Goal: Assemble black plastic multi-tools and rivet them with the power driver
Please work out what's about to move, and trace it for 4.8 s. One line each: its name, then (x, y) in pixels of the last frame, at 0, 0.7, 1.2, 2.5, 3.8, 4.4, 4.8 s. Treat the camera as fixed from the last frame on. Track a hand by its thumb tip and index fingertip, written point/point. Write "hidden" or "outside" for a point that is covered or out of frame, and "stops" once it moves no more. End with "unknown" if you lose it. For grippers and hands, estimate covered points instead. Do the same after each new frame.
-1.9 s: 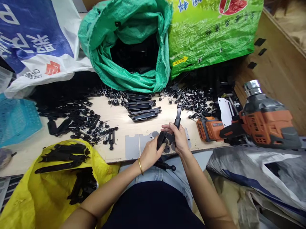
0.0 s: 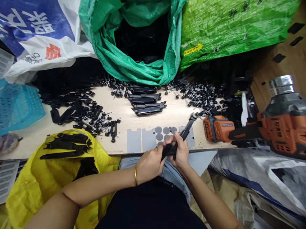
black plastic folding multi-tool: (174, 146) (177, 145) (176, 138) (166, 127) (160, 127) (157, 125) (157, 125)
left hand: (164, 157)/(164, 150) (166, 151)/(166, 147) (166, 145)/(167, 140) (159, 128)/(162, 122) (135, 126)/(138, 126) (140, 127)/(141, 128) (142, 127)/(143, 125)
right hand: (176, 131)/(172, 139) (182, 131)/(179, 137) (180, 125)/(177, 132) (173, 120)/(173, 113) (171, 125)/(167, 127) (170, 122)/(162, 122) (161, 127)/(160, 111)

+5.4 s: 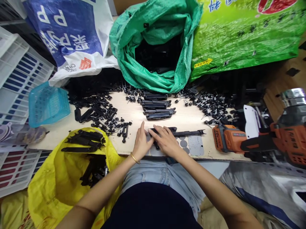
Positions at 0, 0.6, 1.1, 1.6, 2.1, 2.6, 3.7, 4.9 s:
black plastic folding multi-tool: (171, 132) (174, 130) (174, 127) (175, 131) (184, 142) (180, 137) (177, 160) (162, 117)
left hand: (154, 136)/(145, 121) (155, 136)/(147, 123) (157, 140)/(151, 125) (177, 132)/(172, 131) (188, 139)/(185, 148) (177, 150)/(176, 128) (183, 174)/(179, 140) (172, 123)/(171, 107)
right hand: (158, 139)/(150, 129) (160, 130)/(150, 125) (157, 129)/(149, 124) (191, 145)/(191, 141) (197, 133)/(188, 137) (190, 132)/(185, 132) (203, 136)/(178, 137) (188, 74)/(190, 61)

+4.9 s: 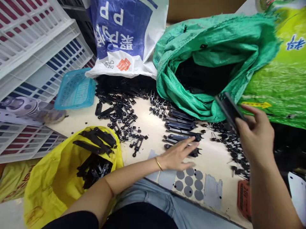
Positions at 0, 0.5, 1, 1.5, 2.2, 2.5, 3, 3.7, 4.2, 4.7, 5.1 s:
black plastic folding multi-tool: (182, 146) (180, 154) stops
black plastic multi-tool handle: (232, 113) (192, 174) (187, 176) (196, 176) (192, 176) (188, 172) (188, 172) (188, 174) (187, 172) (188, 175) (190, 185)
short black plastic link arm: hidden (119, 111) (175, 175) (172, 176) (181, 173) (181, 169) stops
left hand: (196, 164)/(198, 144) (124, 113)/(125, 112) (162, 179)/(172, 183) (168, 178)/(171, 174) (180, 175)/(184, 167) (181, 171)/(183, 163) (182, 171)/(183, 164) (182, 170)/(182, 163) (187, 172)/(187, 167) (186, 169)/(187, 164) (184, 168)/(185, 163)
right hand: (237, 120)/(243, 105) (191, 185)/(194, 174) (189, 185)/(190, 175) (192, 177)/(194, 170) (191, 177)/(192, 169) (187, 175)/(188, 164) (186, 174)/(186, 163) (185, 176)/(185, 163) (185, 176)/(184, 163) (185, 178)/(185, 164) (227, 128)/(232, 133)

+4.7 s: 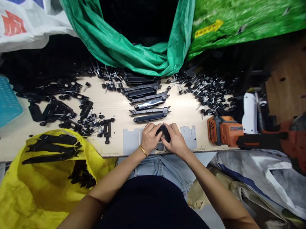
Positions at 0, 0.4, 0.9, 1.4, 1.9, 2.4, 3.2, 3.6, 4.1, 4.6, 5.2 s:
black plastic multi-tool handle: (165, 133) (169, 140) (169, 140) (168, 146) (159, 135) (166, 146) (167, 149) (170, 150) (167, 133) (163, 131) (161, 131)
short black plastic link arm: (159, 130) (157, 130) (157, 130) (160, 145) (163, 163) (169, 180) (173, 184) (174, 183) (156, 154) (147, 146) (146, 145)
black plastic forked arm: hidden hidden (205, 93) (183, 115) (197, 127) (199, 133) (193, 131) (193, 128) (190, 122) (188, 132) (184, 132)
left hand: (162, 128)/(162, 124) (160, 129)/(160, 124) (158, 129)/(160, 121) (162, 139)/(166, 138) (160, 141)/(161, 134) (170, 152)/(172, 146) (170, 155)/(171, 149) (169, 154)/(172, 146) (166, 137)/(169, 130) (157, 133)/(165, 126) (152, 130)/(161, 127)
right hand: (163, 137)/(162, 125) (194, 71)/(199, 75) (208, 106)/(210, 110) (194, 115)/(194, 110) (195, 130)/(197, 124) (188, 132)/(176, 133) (185, 131)/(175, 141) (184, 129)/(175, 139) (183, 123)/(175, 126) (194, 97)/(190, 93) (179, 128)/(178, 126)

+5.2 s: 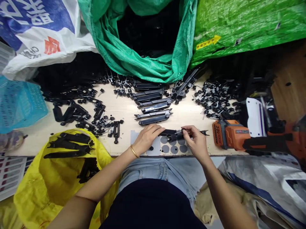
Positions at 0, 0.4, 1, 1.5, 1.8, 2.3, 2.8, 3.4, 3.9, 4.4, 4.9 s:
black plastic multi-tool handle: (166, 133) (166, 132) (159, 132) (160, 131) (160, 131) (161, 131) (166, 140) (162, 168) (156, 145) (170, 166) (180, 153)
short black plastic link arm: (151, 146) (150, 146) (148, 141) (148, 139) (148, 139) (148, 140) hidden hidden hidden hidden hidden
black plastic forked arm: (187, 134) (193, 135) (189, 135) (190, 138) (191, 139) (190, 137) (189, 150) (183, 176) (183, 141) (188, 141) (200, 130)
left hand: (157, 132)/(166, 129) (159, 132)/(165, 129) (109, 118)/(111, 117) (143, 128)/(142, 123) (145, 130)/(147, 126) (146, 128)/(148, 126) (163, 137)/(172, 128) (163, 180)/(173, 157) (153, 150)/(156, 142) (179, 161)/(177, 165) (189, 162)/(180, 145)
right hand: (183, 131)/(182, 129) (176, 134)/(172, 130) (175, 140)/(176, 128) (178, 139)/(173, 131) (177, 139)/(175, 132) (178, 138)/(174, 130) (177, 149)/(176, 135) (181, 175)/(189, 172) (194, 143)/(200, 133) (186, 136)/(179, 148) (194, 133)/(184, 145)

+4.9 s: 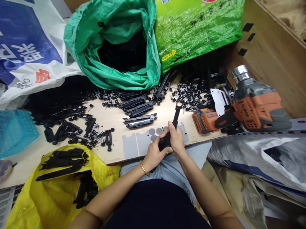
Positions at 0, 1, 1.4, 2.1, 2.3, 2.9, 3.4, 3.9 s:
black plastic multi-tool handle: (164, 141) (159, 154) (157, 156) (159, 142) (161, 138) (154, 146) (150, 164) (144, 163)
black plastic forked arm: (175, 119) (172, 120) (170, 120) (174, 116) (177, 117) (169, 144) (164, 165) (158, 163)
left hand: (172, 147)/(166, 136) (157, 140)/(166, 135) (154, 138)/(164, 139) (161, 142)/(163, 132) (163, 145)/(153, 125) (149, 150)/(155, 134) (156, 172)/(154, 160) (149, 174)/(150, 152)
right hand: (169, 121)/(166, 134) (163, 125)/(162, 137) (161, 124)/(160, 134) (165, 118)/(164, 126) (171, 119)/(165, 124) (169, 146)/(172, 141) (159, 174)/(169, 177) (154, 172)/(165, 174)

